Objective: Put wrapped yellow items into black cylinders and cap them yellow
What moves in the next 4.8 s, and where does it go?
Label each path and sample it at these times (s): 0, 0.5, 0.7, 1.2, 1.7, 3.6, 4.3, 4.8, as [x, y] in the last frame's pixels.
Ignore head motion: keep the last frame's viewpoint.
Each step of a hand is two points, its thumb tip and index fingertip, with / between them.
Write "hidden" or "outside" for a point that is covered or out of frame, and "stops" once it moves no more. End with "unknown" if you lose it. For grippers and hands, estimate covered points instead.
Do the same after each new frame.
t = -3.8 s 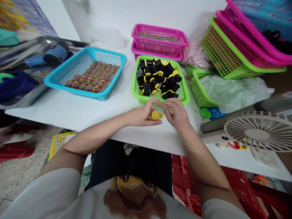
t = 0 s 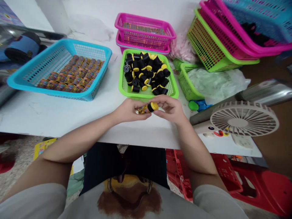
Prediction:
black cylinder with yellow cap: [151, 107] [147, 103] [144, 100] [139, 108] [139, 109] hidden hidden hidden
yellow printed wrapper sleeve: [144, 109] [141, 107] [139, 103] hidden hidden hidden hidden hidden
yellow printed wrapper sleeve: hidden hidden hidden hidden hidden [128, 109] [131, 109] [134, 110]
left hand: [149, 115]/[148, 113] [148, 111]/[142, 112] [150, 109]/[147, 105] [146, 117]/[142, 102] [148, 115]/[140, 103] [88, 56]/[77, 60] [127, 112]/[127, 117] [131, 111]/[132, 109]
right hand: [152, 114]/[151, 103] [147, 113]/[147, 102] [140, 115]/[145, 96] [140, 116]/[136, 107] [140, 114]/[136, 107] [161, 91]/[159, 95] [147, 80]/[152, 77] [157, 86]/[160, 82]

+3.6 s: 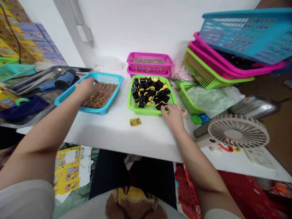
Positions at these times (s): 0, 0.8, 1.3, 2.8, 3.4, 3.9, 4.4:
black cylinder with yellow cap: hidden hidden [164, 102] [152, 121] [150, 120] [145, 116] [144, 121]
yellow printed wrapper sleeve: [135, 122] [137, 121] [140, 123] [144, 123] [144, 121] [141, 119] [143, 124]
left hand: [108, 84]/[101, 86] [134, 125]/[134, 129] [137, 123]/[138, 122] [152, 127]/[147, 126] [150, 125]/[150, 123] [151, 122]/[150, 118] [152, 126]/[150, 107]
right hand: [163, 107]/[161, 110] [152, 97]/[155, 95] [158, 103]/[161, 99] [150, 127]/[150, 118] [150, 122]/[151, 117] [142, 127]/[144, 115] [142, 128]/[142, 117]

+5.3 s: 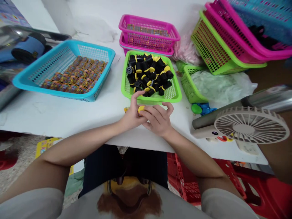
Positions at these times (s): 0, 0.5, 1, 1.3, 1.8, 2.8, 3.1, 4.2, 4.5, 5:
black cylinder with yellow cap: [141, 111] [140, 113] [142, 106] [141, 107] [142, 109] [141, 108] [125, 91] hidden hidden hidden
black cylinder with yellow cap: hidden hidden hidden hidden hidden hidden hidden hidden [152, 87] [176, 91]
yellow printed wrapper sleeve: hidden hidden hidden hidden hidden hidden [131, 112] [131, 112] [132, 111] [143, 94]
left hand: [149, 117]/[146, 93] [152, 122]/[151, 96] [149, 112]/[142, 105] [149, 114]/[141, 107] [149, 117]/[137, 110] [150, 114]/[141, 101] [134, 99]/[126, 93] unknown
right hand: [142, 115]/[140, 111] [140, 118]/[139, 113] [144, 110]/[144, 104] [144, 111]/[142, 105] [143, 114]/[143, 108] [142, 114]/[142, 106] [153, 112]/[157, 102] [143, 94]/[147, 92] [148, 89]/[149, 87] [173, 94]/[182, 84]

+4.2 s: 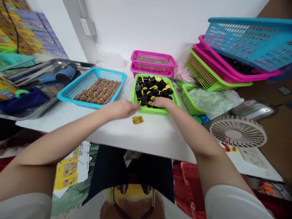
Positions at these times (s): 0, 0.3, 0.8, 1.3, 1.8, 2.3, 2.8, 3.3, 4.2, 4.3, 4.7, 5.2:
black cylinder with yellow cap: hidden [156, 100] [175, 103] [166, 109] [164, 110] [161, 112] [158, 113] [153, 113] [150, 118] [149, 118] [148, 118] [149, 123]
yellow printed wrapper sleeve: [138, 120] [139, 120] [149, 105] [154, 114] [154, 116] [154, 115] [151, 116] [150, 115] hidden hidden hidden hidden
right hand: [148, 106]/[152, 104] [153, 102]/[154, 101] [172, 105]/[179, 98] [169, 109]/[178, 99] [172, 107]/[168, 108] [166, 108]/[168, 114] [157, 115]/[162, 117] [150, 122]/[151, 111] [148, 124]/[148, 117] [148, 124]/[148, 117] [148, 124]/[145, 119] [149, 129]/[148, 123]

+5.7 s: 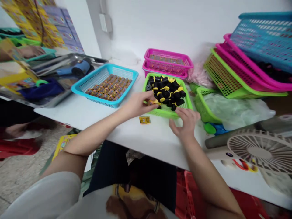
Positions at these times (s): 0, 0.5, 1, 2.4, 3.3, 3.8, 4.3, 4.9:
black cylinder with yellow cap: hidden hidden hidden [181, 109] [180, 111] [175, 112] [171, 114] [167, 118]
yellow printed wrapper sleeve: [145, 120] [145, 120] [147, 120] [168, 120] [165, 115] [165, 115] [161, 117] [159, 118]
left hand: [158, 106]/[152, 104] [111, 80]/[105, 80] [146, 119]/[143, 118] [168, 116]/[158, 128] [165, 112]/[157, 121] [164, 112]/[158, 122] [171, 122]/[167, 117] [165, 122]/[167, 116]
right hand: [168, 118]/[172, 111] [172, 112]/[171, 114] [151, 105]/[156, 106] [188, 110]/[184, 105] [188, 110]/[182, 107] [181, 109]/[174, 109] [174, 114]/[171, 109] [164, 123]/[166, 114]

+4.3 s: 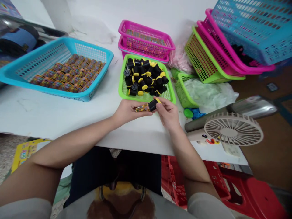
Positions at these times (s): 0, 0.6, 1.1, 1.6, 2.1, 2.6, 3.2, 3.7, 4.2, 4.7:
black cylinder with yellow cap: [154, 105] [150, 109] [145, 106] [142, 111] [143, 115] [140, 120] [142, 111] [146, 114] hidden hidden
yellow printed wrapper sleeve: [143, 108] [140, 109] [140, 107] [140, 120] [141, 123] hidden hidden hidden hidden hidden
left hand: [154, 113]/[150, 108] [148, 114]/[149, 107] [153, 110]/[142, 90] [151, 117]/[147, 104] [151, 124]/[151, 109] [148, 131]/[150, 114] [152, 122]/[143, 103] [152, 125]/[149, 109] unknown
right hand: [156, 104]/[153, 98] [146, 115]/[148, 105] [141, 118]/[145, 104] [140, 121]/[139, 107] [140, 124]/[140, 113] [136, 131]/[137, 121] [141, 118]/[140, 112] [144, 122]/[152, 116] [153, 102]/[150, 102] [152, 102]/[150, 103]

